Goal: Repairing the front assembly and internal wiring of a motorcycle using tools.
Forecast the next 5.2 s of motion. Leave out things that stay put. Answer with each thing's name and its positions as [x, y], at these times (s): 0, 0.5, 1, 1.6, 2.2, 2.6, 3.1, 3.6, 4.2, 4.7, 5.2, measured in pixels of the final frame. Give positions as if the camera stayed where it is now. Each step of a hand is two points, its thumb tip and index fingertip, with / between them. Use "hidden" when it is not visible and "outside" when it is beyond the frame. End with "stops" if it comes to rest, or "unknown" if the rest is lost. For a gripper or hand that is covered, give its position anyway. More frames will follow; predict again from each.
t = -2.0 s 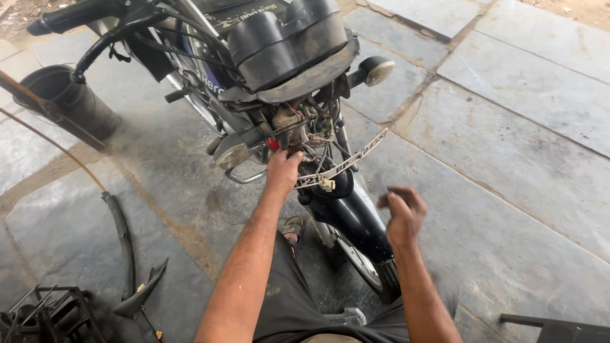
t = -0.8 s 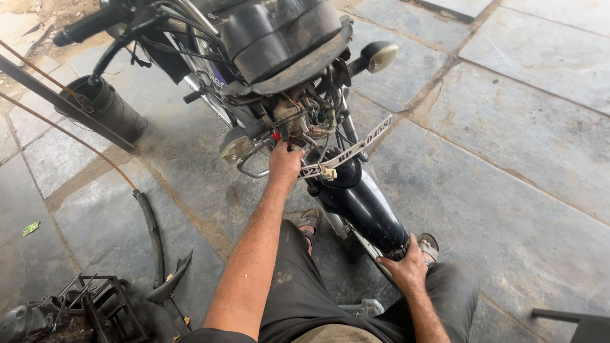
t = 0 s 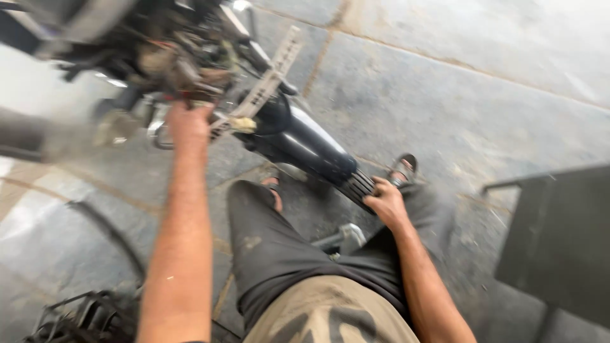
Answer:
left hand: [209, 106]/[202, 99] [209, 107]/[204, 97] [206, 103]/[203, 92] [205, 103]/[204, 96] [206, 95]/[201, 90] [205, 95]/[202, 90] [209, 98]/[205, 91] [210, 97]/[206, 91] [209, 92]/[205, 84] stops
right hand: [366, 201]/[371, 199] [377, 183]/[379, 175] [362, 190]/[371, 177] [352, 188]/[372, 168] [357, 181]/[371, 179] [358, 184]/[356, 176] [358, 188]/[358, 177] [350, 199]/[357, 173] [381, 185]/[383, 182] [392, 190]/[386, 183] [375, 195]/[370, 179]

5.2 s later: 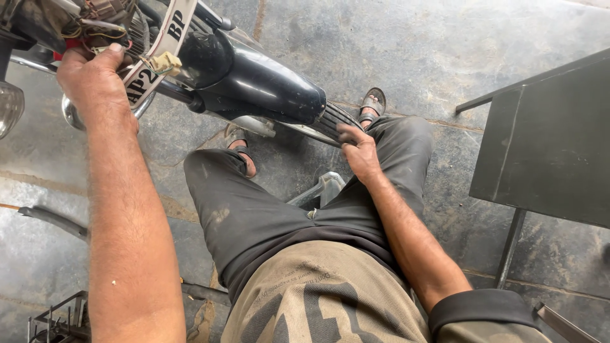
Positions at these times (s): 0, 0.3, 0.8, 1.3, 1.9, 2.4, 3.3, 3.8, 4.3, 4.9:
motorcycle front wheel with black fender: [304, 109] [305, 112] [266, 122] [266, 122] [266, 122] [266, 122] [266, 122] [266, 122] [275, 106] [273, 101]
cream plastic wiring connector: [167, 64] [167, 64] [167, 64] [167, 64] [167, 64] [167, 64] outside outside [185, 40] [185, 40]
left hand: [115, 48]/[107, 38] [119, 51]/[109, 45] [133, 58]/[127, 50] [130, 55]/[124, 49] [135, 60]/[136, 51] [129, 60]/[134, 53] [127, 53]/[134, 52] [128, 53]/[136, 54] stops
right hand: [347, 143]/[340, 126] [372, 125]/[374, 110] [162, 3]/outside [136, 39]/[117, 2] [130, 32]/[116, 7] [123, 13]/[137, 9] [219, 11]/outside [228, 23]/outside [278, 99]/[294, 65] [275, 128]/[291, 74]

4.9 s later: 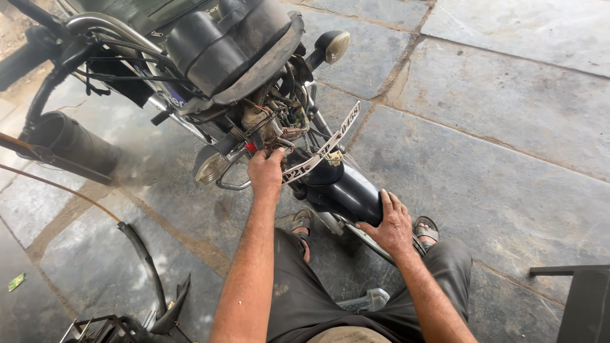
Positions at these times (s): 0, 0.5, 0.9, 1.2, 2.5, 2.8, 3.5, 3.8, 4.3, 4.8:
long yellow screwdriver with green handle: hidden hidden hidden hidden outside outside [525, 269] [343, 187] [323, 203] [341, 206]
motorcycle front wheel with black fender: [370, 210] [376, 211] [379, 215] [382, 216] [396, 228] stops
left hand: [281, 148]/[283, 151] [278, 149]/[280, 151] [278, 145]/[280, 150] [278, 146]/[279, 151] [388, 160]/[391, 157] [336, 152]/[339, 148] [291, 144]/[287, 147] [292, 146]/[286, 148] [285, 145]/[279, 149] unknown
right hand: [356, 227]/[383, 190] [357, 226]/[384, 191] [356, 227]/[384, 192] [358, 229]/[384, 194] [560, 248]/[598, 245] outside [540, 232]/[548, 217] [364, 241]/[367, 214] [346, 259]/[346, 232] [359, 274]/[362, 245]

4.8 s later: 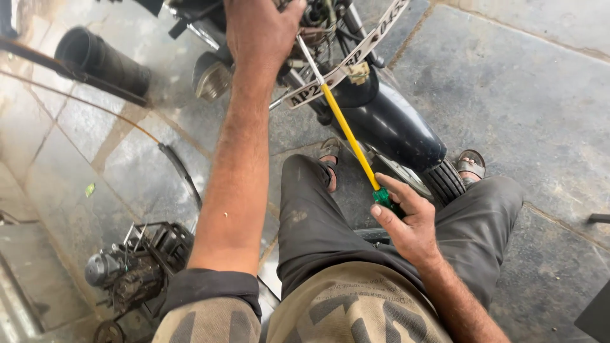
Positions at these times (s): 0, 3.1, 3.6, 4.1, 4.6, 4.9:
long yellow screwdriver with green handle: [349, 133] [318, 49] [308, 47] [300, 55] [317, 56] [321, 56]
right hand: [373, 208]/[380, 177] [358, 117]/[358, 86] [348, 127]/[351, 96] [330, 131]/[335, 103] [336, 136]/[340, 106] [342, 129]/[345, 103]

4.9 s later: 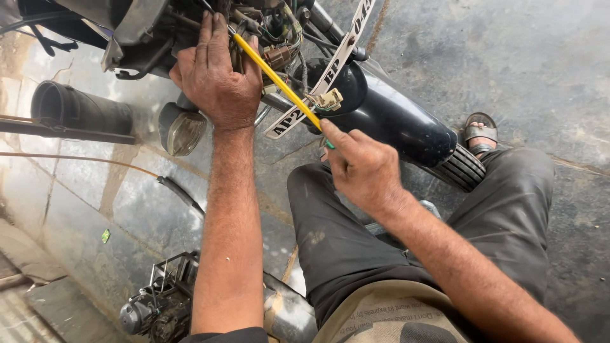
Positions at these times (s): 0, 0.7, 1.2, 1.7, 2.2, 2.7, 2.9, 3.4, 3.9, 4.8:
long yellow screwdriver with green handle: [281, 85] [291, 73] [285, 78] [294, 76] [300, 70] [293, 72] [308, 90] [325, 157] [330, 139] [364, 143]
left hand: [256, 36]/[218, 17] [240, 44]/[219, 12] [234, 50]/[209, 19] [230, 53]/[203, 23] [228, 54]/[201, 29] [227, 57]/[196, 28] [225, 54]/[190, 21] [205, 29]/[169, 9] [237, 48]/[172, 11] [172, 17]/outside
right hand: [330, 145]/[325, 119] [346, 125]/[336, 105] [335, 126]/[334, 107] [334, 121]/[337, 103] [351, 99]/[347, 88] [331, 89]/[337, 99] [351, 121]/[353, 131] [381, 188]/[370, 189] [390, 182]/[374, 184] [404, 186]/[386, 186]

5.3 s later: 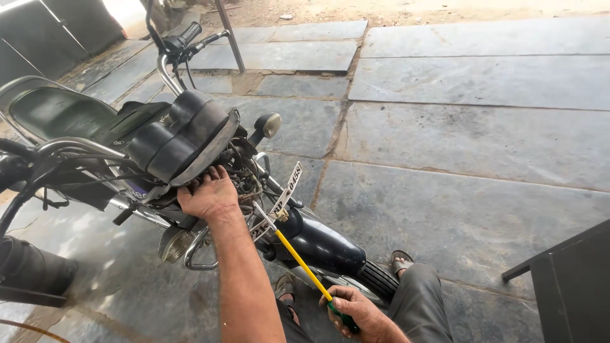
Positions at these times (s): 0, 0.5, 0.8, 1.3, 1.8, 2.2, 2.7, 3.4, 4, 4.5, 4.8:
long yellow screwdriver with green handle: [305, 267] [297, 271] [300, 271] [306, 269] [319, 276] [303, 294] [269, 254] [261, 264] [241, 252] [246, 263] [267, 260]
left hand: [179, 185]/[190, 170] [168, 193]/[193, 171] [166, 195]/[199, 172] [165, 200]/[198, 174] [172, 192]/[198, 172] [197, 240]/[217, 230] [218, 287]/[226, 282] [228, 208]/[209, 193] [222, 225]/[218, 195] [229, 219]/[216, 188] [223, 208]/[205, 186]
right hand: [334, 295]/[324, 302] [323, 296]/[317, 304] [326, 297]/[319, 306] [332, 301]/[324, 305] [329, 321]/[323, 318] [324, 327]/[320, 328] [280, 288]/[275, 285] [272, 299]/[268, 292] [254, 287]/[253, 282] [262, 296]/[267, 290] [288, 298]/[290, 292]

